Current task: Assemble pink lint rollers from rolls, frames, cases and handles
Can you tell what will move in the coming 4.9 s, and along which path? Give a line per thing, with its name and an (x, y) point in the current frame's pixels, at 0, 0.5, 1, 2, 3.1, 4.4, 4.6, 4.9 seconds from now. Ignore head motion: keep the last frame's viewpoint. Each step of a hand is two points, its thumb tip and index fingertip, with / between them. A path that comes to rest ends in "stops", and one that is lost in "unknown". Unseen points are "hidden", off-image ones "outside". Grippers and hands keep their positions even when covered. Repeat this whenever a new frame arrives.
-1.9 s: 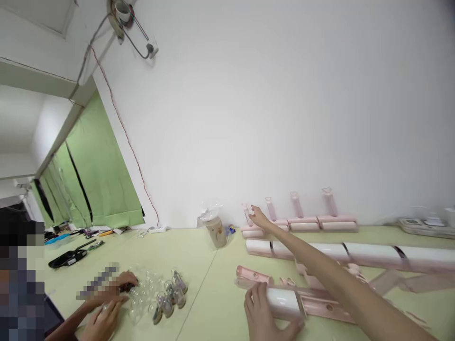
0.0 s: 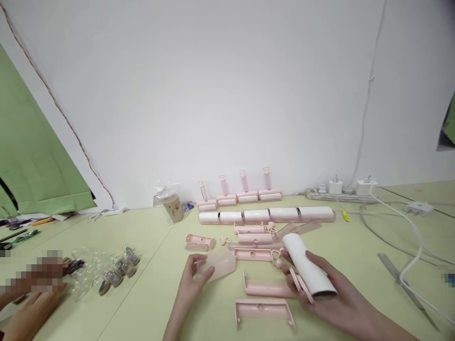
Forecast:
white adhesive roll: (309, 267) (286, 272) (274, 287) (296, 308) (259, 268) (220, 251) (226, 254) (243, 264)
pink round end cap: (301, 285) (282, 296) (292, 246) (295, 265) hidden (229, 274) hidden hidden
pink roller frame: (264, 313) (264, 313) (264, 313) (264, 313) hidden (277, 286) (286, 263) (278, 272)
left hand: (211, 262)/(205, 259) (266, 238)/(279, 250) (273, 254)/(280, 262) (310, 284)/(290, 266) (251, 245)/(267, 260) (206, 233)/(219, 236) unknown
right hand: (300, 256)/(286, 251) (279, 252)/(271, 269) (287, 236)/(281, 231) (284, 247)/(275, 249) (280, 301)/(256, 286) (266, 265)/(259, 269) (277, 242)/(267, 245) (278, 255)/(271, 239)

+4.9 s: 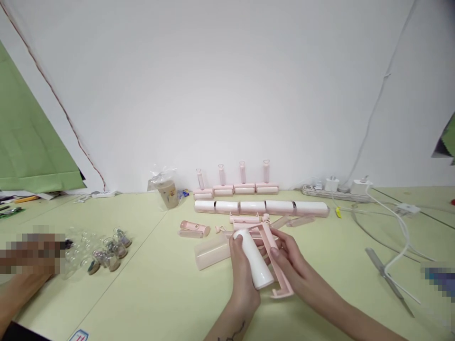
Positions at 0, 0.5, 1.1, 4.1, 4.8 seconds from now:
white adhesive roll: (239, 252) (264, 268) (271, 290) (273, 288) (276, 304)
translucent roller case: (213, 252) (213, 252) (213, 252) (213, 252) (279, 317)
pink roller frame: (277, 260) (276, 260) (287, 301) (289, 279) (276, 286)
right hand: (276, 244)/(269, 229) (274, 253)/(268, 236) (297, 308)/(296, 302) (292, 278)/(274, 253) (277, 296)/(258, 281)

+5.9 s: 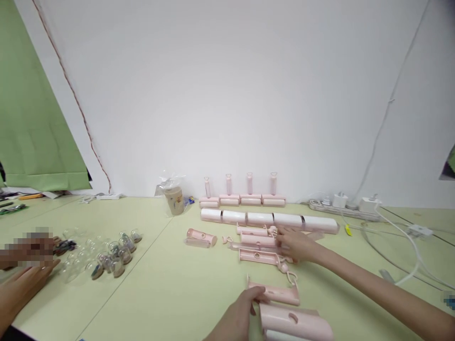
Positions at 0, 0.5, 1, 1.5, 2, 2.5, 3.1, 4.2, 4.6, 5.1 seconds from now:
white adhesive roll: (291, 337) (294, 338) (294, 338) (296, 338) (295, 338) (299, 335) (305, 336) (306, 338) stops
pink roller frame: (295, 321) (293, 318) (292, 319) (293, 319) (292, 319) (295, 318) (309, 319) (308, 323) (307, 324) (304, 314)
translucent pink handle: (286, 241) (300, 294) (292, 295) (293, 296) (296, 295) (298, 295) (302, 288) (304, 296) (302, 296) hidden
pink handle cap with loop: hidden (294, 261) (294, 261) (294, 261) (294, 261) (294, 261) (294, 259) (299, 270) stops
left hand: outside/(262, 292) outside/(259, 284) outside/(261, 286) outside/(264, 293) outside/(263, 288) (273, 324)/(259, 266) (317, 284)/(297, 293) (276, 261)/(300, 299) (264, 259)/(300, 301) unknown
right hand: (275, 248)/(278, 247) (315, 295)/(304, 295) (300, 294)/(298, 312) (315, 279)/(314, 315) (321, 294)/(306, 323) (317, 253)/(307, 252) (297, 252)/(305, 261) (293, 282)/(301, 286) (292, 271)/(292, 275) (282, 273)/(268, 291)

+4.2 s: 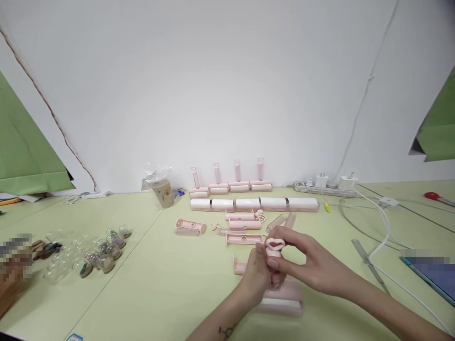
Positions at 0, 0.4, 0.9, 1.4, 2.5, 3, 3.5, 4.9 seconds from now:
white adhesive roll: (279, 305) (281, 306) (282, 305) (284, 303) (220, 195) stops
translucent roller case: (279, 312) (281, 312) hidden hidden hidden (222, 196) stops
pink roller frame: (281, 293) (280, 293) (278, 286) (279, 291) (220, 191) stops
translucent pink handle: (275, 270) (274, 270) hidden hidden (221, 180) stops
pink handle cap with loop: (274, 247) (274, 248) (274, 247) (273, 251) (220, 170) stops
white adhesive roll: (303, 204) (303, 204) (303, 204) (303, 204) (303, 204) (303, 204) hidden (314, 273)
translucent roller case: (304, 209) (304, 209) (304, 209) (304, 209) (304, 209) (304, 209) hidden (252, 289)
left hand: (256, 241)/(278, 272) (245, 240)/(278, 273) unknown
right hand: (270, 258)/(277, 261) (269, 249)/(270, 252) (260, 251)/(248, 268) (264, 261)/(251, 256) (213, 172)/(214, 168) (269, 189)/(267, 186) unknown

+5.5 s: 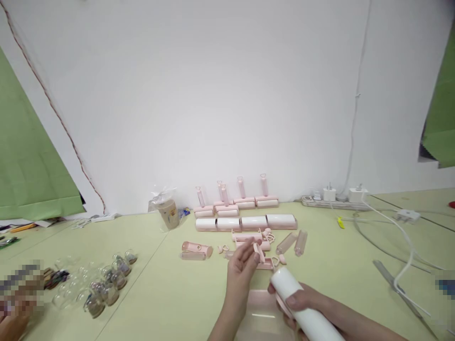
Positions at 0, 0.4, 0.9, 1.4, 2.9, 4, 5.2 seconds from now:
white adhesive roll: (304, 305) (308, 310) (254, 260) (258, 267) hidden (261, 279) (268, 317)
pink round end cap: (282, 303) (284, 306) (295, 256) (271, 279) hidden hidden hidden
pink roller frame: (197, 248) (197, 248) (197, 248) (197, 248) (252, 239) (280, 278) (284, 299)
left hand: (258, 253)/(255, 237) (270, 270)/(284, 260) (235, 245)/(239, 242) (241, 252)/(249, 252) unknown
right hand: (281, 292)/(275, 288) (287, 297)/(281, 299) (289, 253)/(283, 243) (272, 270)/(257, 261) (244, 227)/(240, 232) (282, 278)/(277, 264) outside/(276, 309)

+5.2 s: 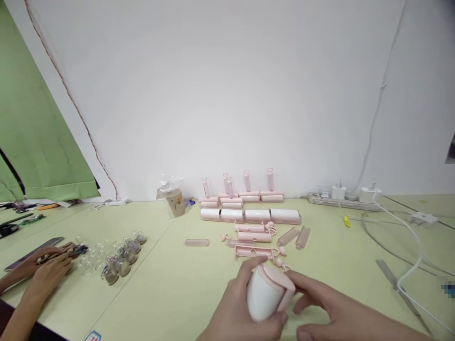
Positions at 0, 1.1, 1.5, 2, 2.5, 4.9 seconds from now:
white adhesive roll: (264, 296) (286, 325) (296, 331) (295, 330) (293, 330) outside
translucent roller case: hidden (287, 334) (297, 340) (298, 339) (296, 339) outside
pink roller frame: (280, 284) (282, 307) (296, 312) (296, 310) (294, 310) (295, 321)
translucent pink handle: (288, 236) (288, 236) (285, 236) (283, 235) (281, 256) (294, 298)
left hand: (286, 327)/(269, 261) outside/(267, 285) outside/(271, 290) outside/(270, 293) outside/(269, 292) outside/(270, 298)
right hand: (292, 326)/(271, 291) (280, 315)/(269, 306) (272, 242)/(270, 245) (276, 238)/(276, 235) (282, 261)/(276, 255) unknown

